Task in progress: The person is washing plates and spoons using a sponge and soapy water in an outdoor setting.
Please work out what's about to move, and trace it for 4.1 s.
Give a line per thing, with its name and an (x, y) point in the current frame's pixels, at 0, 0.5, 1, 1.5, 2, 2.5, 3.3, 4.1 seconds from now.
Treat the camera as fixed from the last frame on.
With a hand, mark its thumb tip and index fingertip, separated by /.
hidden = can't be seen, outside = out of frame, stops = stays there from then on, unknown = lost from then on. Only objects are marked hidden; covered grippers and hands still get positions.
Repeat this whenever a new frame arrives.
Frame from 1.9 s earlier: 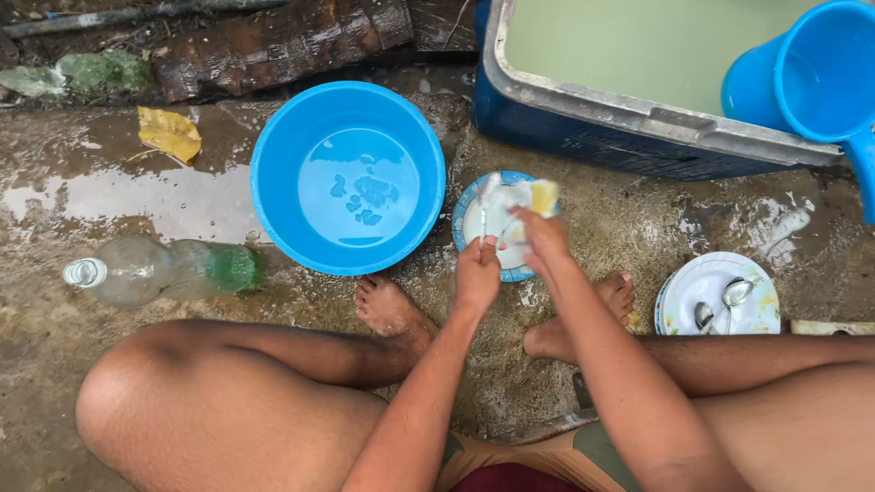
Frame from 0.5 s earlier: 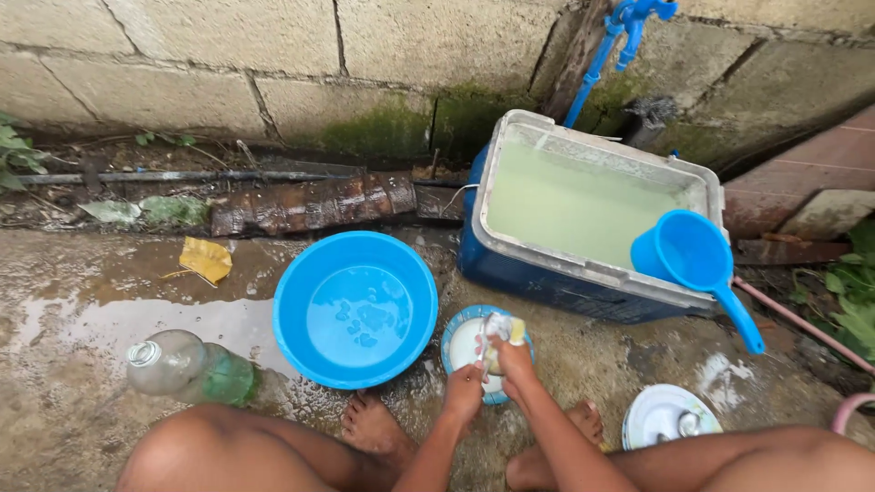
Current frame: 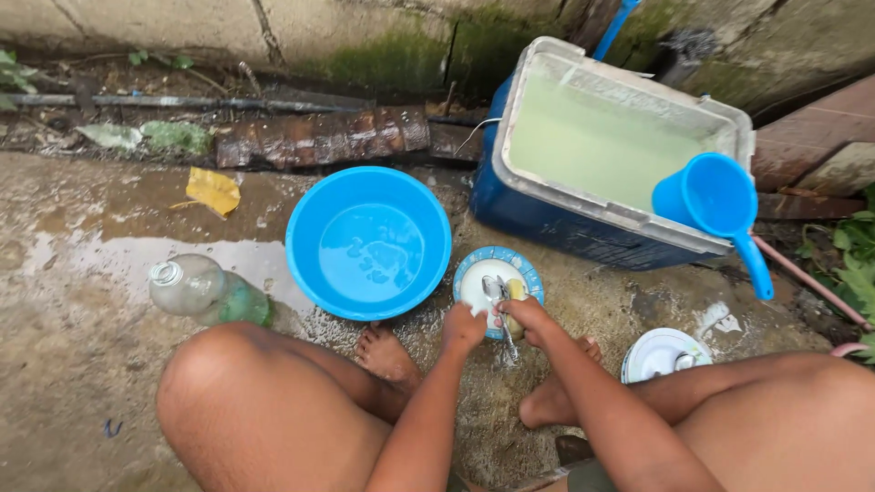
yellow sponge: (514, 298) (507, 301) (525, 303) (522, 169) hidden hidden hidden hidden
left hand: (488, 317)/(476, 319) (473, 288)/(461, 288) (460, 276)/(454, 292) outside outside unknown
right hand: (499, 306)/(496, 306) (500, 323)/(514, 313) (518, 313)/(536, 312) (501, 185)/(524, 171) unknown

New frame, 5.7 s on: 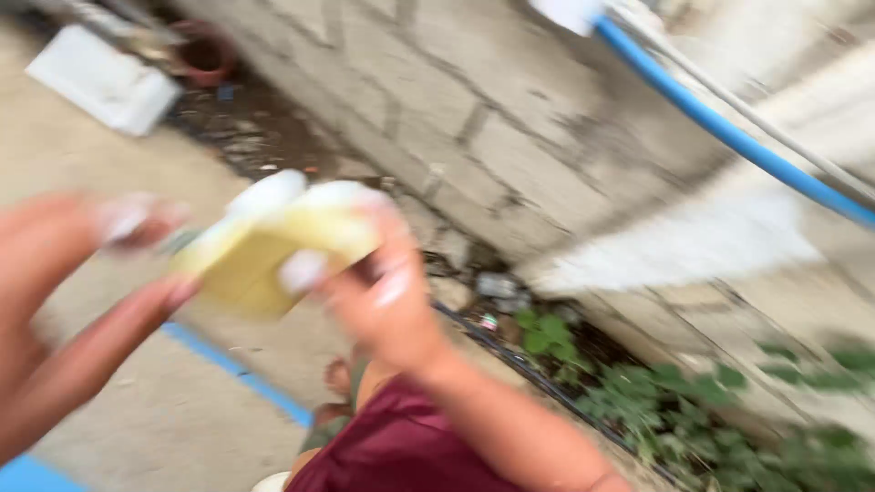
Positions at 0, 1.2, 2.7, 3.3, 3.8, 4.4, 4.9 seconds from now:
yellow sponge: (273, 253) outside outside outside outside outside outside
right hand: (312, 282)/(328, 226) outside outside outside outside outside outside

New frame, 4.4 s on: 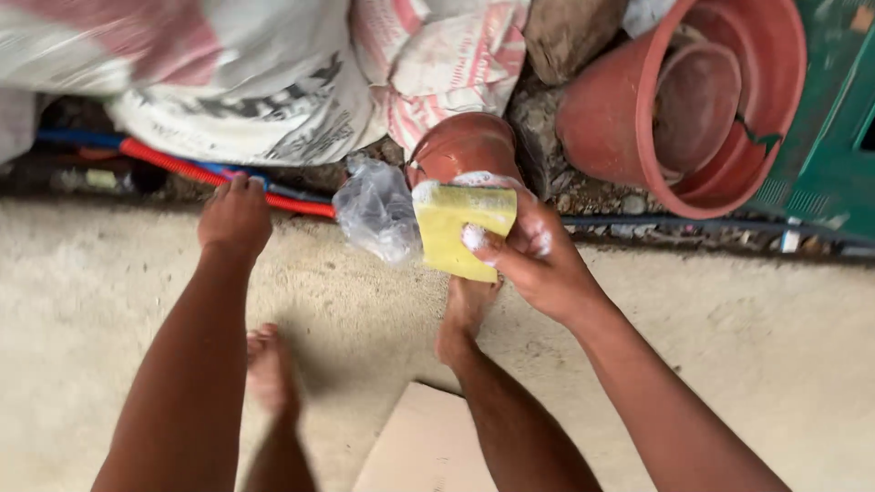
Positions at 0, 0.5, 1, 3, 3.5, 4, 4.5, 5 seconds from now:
yellow sponge: (462, 230) (502, 284) (476, 267) outside outside outside outside outside
left hand: (260, 204)/(255, 188) (264, 177)/(240, 160) (268, 172)/(232, 164) unknown
right hand: (471, 241)/(468, 196) (504, 286)/(516, 259) (480, 270)/(487, 246) outside outside outside outside outside

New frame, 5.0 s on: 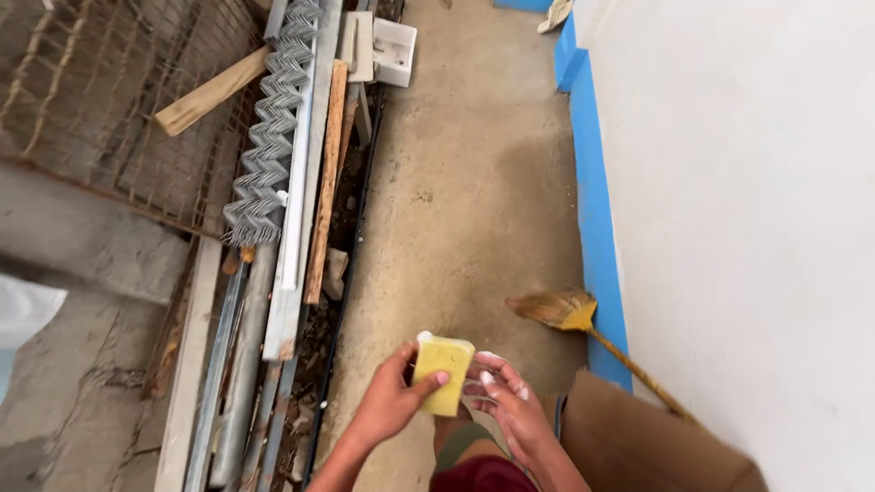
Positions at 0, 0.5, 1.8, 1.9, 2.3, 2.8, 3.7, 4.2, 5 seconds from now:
yellow sponge: (442, 373) (418, 28) outside outside outside outside outside outside outside
left hand: (444, 375)/(436, 349) (421, 23)/(413, 28) outside outside outside outside outside outside outside
right hand: (488, 395)/(478, 375) (445, 37)/(438, 36) outside outside outside outside outside outside outside

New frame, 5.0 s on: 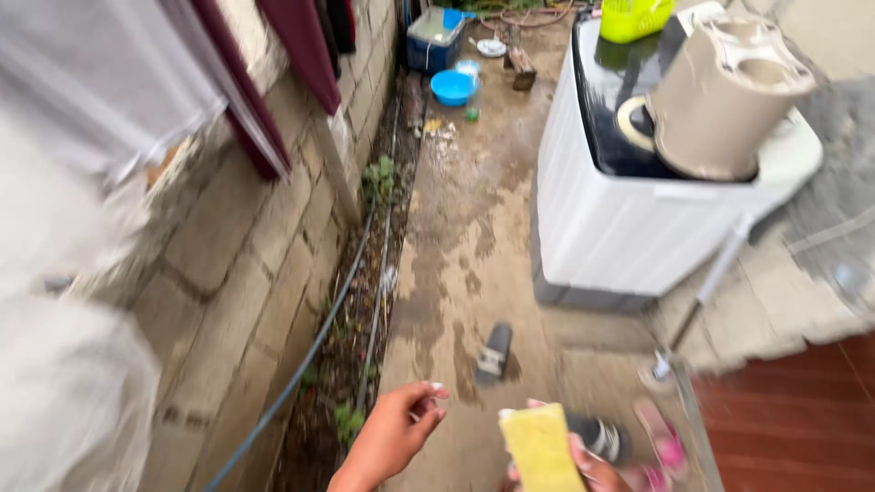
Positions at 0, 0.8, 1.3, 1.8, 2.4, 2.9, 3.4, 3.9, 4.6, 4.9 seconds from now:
yellow sponge: (541, 448) (509, 57) outside outside outside outside (463, 74) (459, 92) (470, 50) (468, 53)
pair of metal spoons: hidden (474, 69) (474, 69) (474, 69) (474, 69) (474, 69) (473, 70) (469, 70) (473, 51) (473, 59)
left hand: (438, 408)/(441, 395) (432, 192)/(428, 191) (459, 33)/(456, 34) (444, 84)/(443, 93) outside (470, 8)/(470, 10) (474, 65)/(473, 71) (479, 65)/(473, 68) (472, 50)/(474, 49) (474, 56)/(475, 56)
right hand: (577, 439)/(529, 407) (525, 37)/(501, 48) outside outside outside outside (467, 70)/(464, 75) (465, 88)/(463, 94) (470, 50)/(468, 53) (467, 54)/(464, 55)

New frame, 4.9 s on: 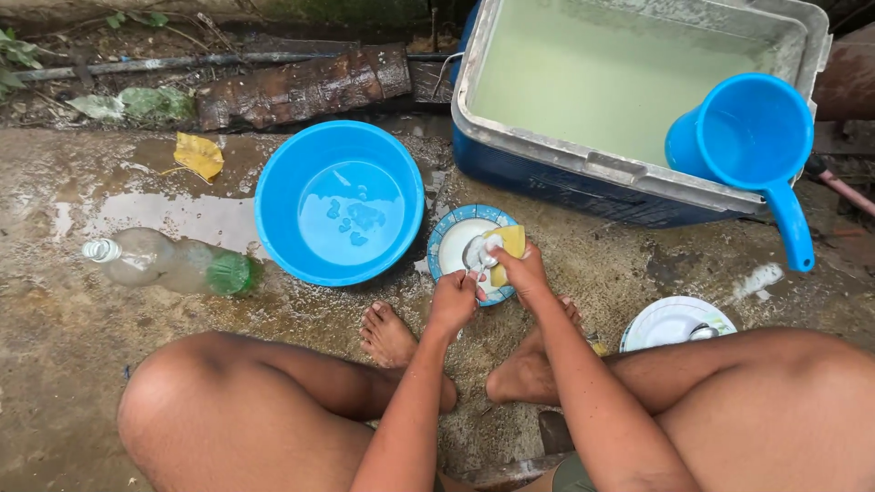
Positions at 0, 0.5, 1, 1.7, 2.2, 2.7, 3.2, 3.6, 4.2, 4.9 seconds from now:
yellow sponge: (507, 251) (490, 267) (494, 239) (458, 247) (460, 282) (474, 297) (462, 256) (456, 267) (460, 273) (487, 129)
pair of metal spoons: (474, 276) (470, 275) (463, 294) (460, 309) (444, 296) (454, 301) (472, 301) (402, 247) (361, 237) (340, 231)
left hand: (476, 275)/(486, 282) (471, 282)/(480, 286) (472, 283)/(482, 283) (460, 285)/(470, 308) (446, 255)/(441, 239) (459, 260)/(464, 242) (458, 268)/(457, 261) (380, 224)/(378, 226) (338, 244)/(336, 234) (320, 232)/(305, 221)
right hand: (491, 248)/(497, 238) (485, 275)/(492, 262) (480, 245)/(492, 239) (449, 266)/(445, 255) (451, 247)/(439, 256) (457, 276)/(450, 273) (449, 286)/(448, 276) (443, 282)/(438, 268) (457, 288)/(472, 265) (530, 157)/(504, 101)

